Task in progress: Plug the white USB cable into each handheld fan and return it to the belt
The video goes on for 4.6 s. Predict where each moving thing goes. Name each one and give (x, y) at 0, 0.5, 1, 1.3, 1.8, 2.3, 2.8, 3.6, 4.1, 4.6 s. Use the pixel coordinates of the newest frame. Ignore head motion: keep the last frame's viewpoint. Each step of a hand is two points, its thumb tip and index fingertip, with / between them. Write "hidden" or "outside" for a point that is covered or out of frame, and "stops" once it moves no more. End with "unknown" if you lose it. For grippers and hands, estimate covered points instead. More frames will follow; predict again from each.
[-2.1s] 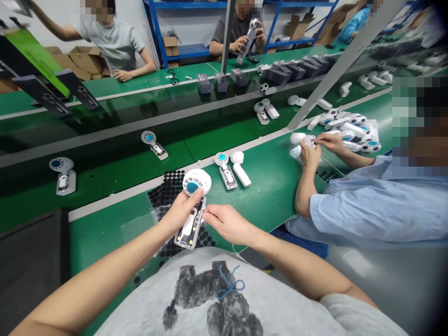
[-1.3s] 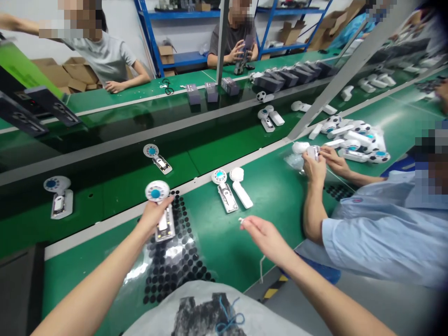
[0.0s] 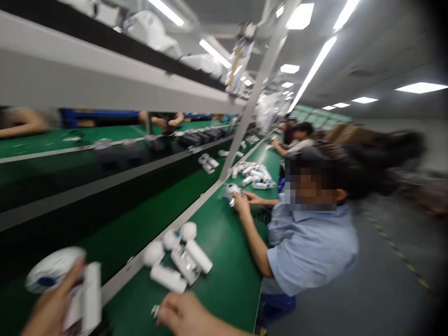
white USB cable: (157, 312) outside outside outside outside outside (151, 331) outside outside outside
white handheld fan: hidden outside outside outside outside (153, 282) stops
right hand: (178, 279)/(178, 285) outside outside outside outside (149, 324)/outside (150, 331)/outside outside outside outside

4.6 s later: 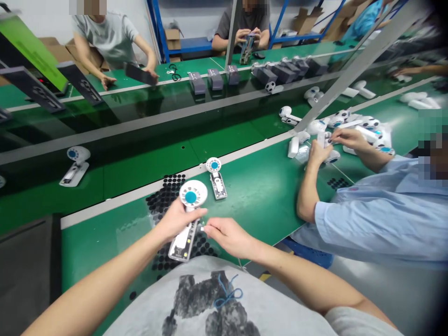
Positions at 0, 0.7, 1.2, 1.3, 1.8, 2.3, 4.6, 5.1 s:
white USB cable: (237, 259) (249, 220) (237, 206) (235, 202) (222, 186) (233, 240) (221, 223) (225, 241)
white handheld fan: (188, 219) (225, 177) (228, 172) stops
white handheld fan: (75, 165) (75, 165) (75, 165) (75, 165) (103, 129) (173, 184) (216, 177) (216, 177)
white handheld fan: (4, 176) (4, 176) (4, 176) (4, 176) (4, 176) (4, 176) (93, 158) (182, 194)
left hand: (201, 205)/(195, 197) (228, 172)/(227, 172) (154, 150)/(143, 149) (124, 147)/(108, 149) (141, 156)/(137, 157) (198, 174)/(194, 181) (111, 159)/(102, 163) (190, 179)/(192, 187)
right hand: (209, 223)/(216, 236) (235, 186)/(240, 182) unknown

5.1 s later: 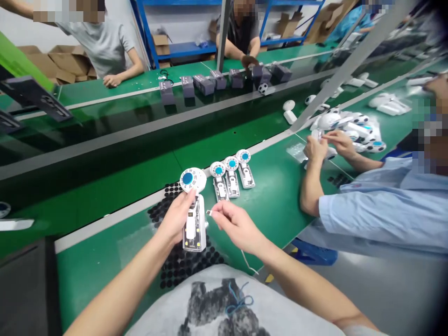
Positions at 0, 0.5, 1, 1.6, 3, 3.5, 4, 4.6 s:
white USB cable: (243, 254) (253, 268) (254, 268) (274, 221) hidden hidden (241, 210) (251, 314)
white handheld fan: (194, 208) (207, 221) (211, 228) (193, 203) (271, 162) (271, 162) (271, 162) hidden
white handheld fan: (10, 219) (10, 219) (10, 219) (10, 219) (10, 219) (10, 219) (78, 179) (158, 291)
left hand: (199, 189)/(200, 197) (214, 201)/(212, 196) (220, 206)/(217, 205) (190, 190)/(194, 193) unknown
right hand: (213, 212)/(214, 218) (221, 228)/(222, 235) (221, 231)/(224, 239) (256, 180)/(259, 180) unknown

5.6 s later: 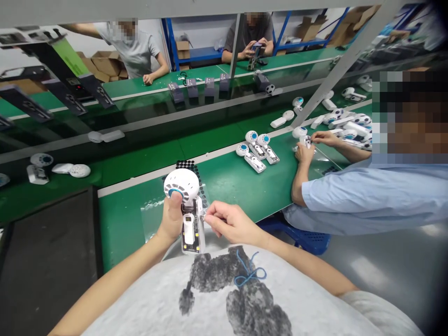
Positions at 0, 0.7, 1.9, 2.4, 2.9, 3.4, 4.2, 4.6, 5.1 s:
white USB cable: (205, 217) (211, 207) hidden hidden (237, 188) (239, 209) (227, 197) (230, 195) (265, 198)
white handheld fan: hidden (199, 201) (252, 155) (252, 155) (252, 155) (252, 155) (252, 155) (252, 155) hidden
white handheld fan: (105, 136) (105, 136) hidden (141, 129) (195, 149) (205, 172) (216, 187) (222, 188) (234, 165)
right hand: (206, 218)/(209, 225) (210, 209)/(214, 217) unknown

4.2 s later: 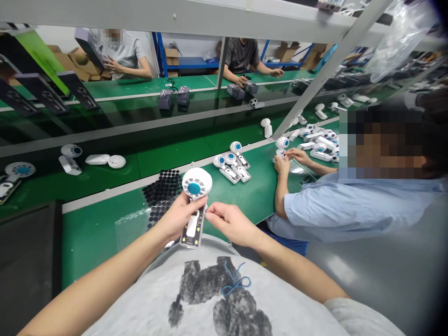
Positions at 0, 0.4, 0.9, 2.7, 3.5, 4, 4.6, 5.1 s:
white USB cable: (208, 213) (212, 210) (248, 210) hidden (198, 202) (199, 210) (203, 213) (251, 223)
white handheld fan: (195, 206) (203, 206) (219, 175) (238, 161) stops
white handheld fan: (106, 161) (106, 161) (106, 161) (140, 128) (179, 179) (189, 190) (194, 200) (180, 182)
left hand: (209, 198)/(205, 191) (216, 198)/(213, 194) (214, 175)/(214, 175) (152, 151)/(152, 146) (160, 162)/(189, 174) (179, 174)/(200, 182) (200, 179)/(204, 194) (186, 169)/(187, 184)
right hand: (207, 214)/(210, 223) (210, 213)/(214, 219) (248, 206)/(250, 215) unknown

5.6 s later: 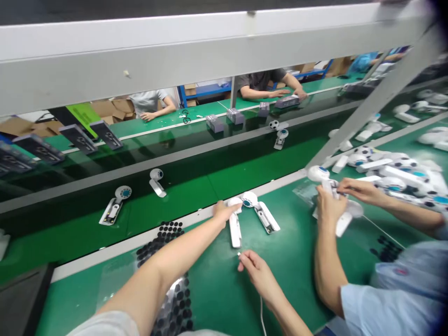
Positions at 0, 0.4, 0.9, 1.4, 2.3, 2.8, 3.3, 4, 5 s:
white USB cable: (260, 301) (235, 249) outside outside outside outside (246, 292) outside (286, 295)
white handheld fan: (157, 182) (164, 198) (181, 238) (187, 296) (199, 233) (238, 221) stops
white handheld fan: (115, 205) (115, 205) (115, 205) (115, 205) (115, 205) (115, 205) (165, 189) (178, 295) (168, 279)
right hand: (240, 251)/(242, 266) (235, 246)/(235, 257) (203, 268)/(205, 282) (196, 322)/outside (267, 293)/(270, 305) (247, 283)/(251, 298) (246, 289)/(249, 308) (191, 330)/outside (273, 295)/(279, 311)

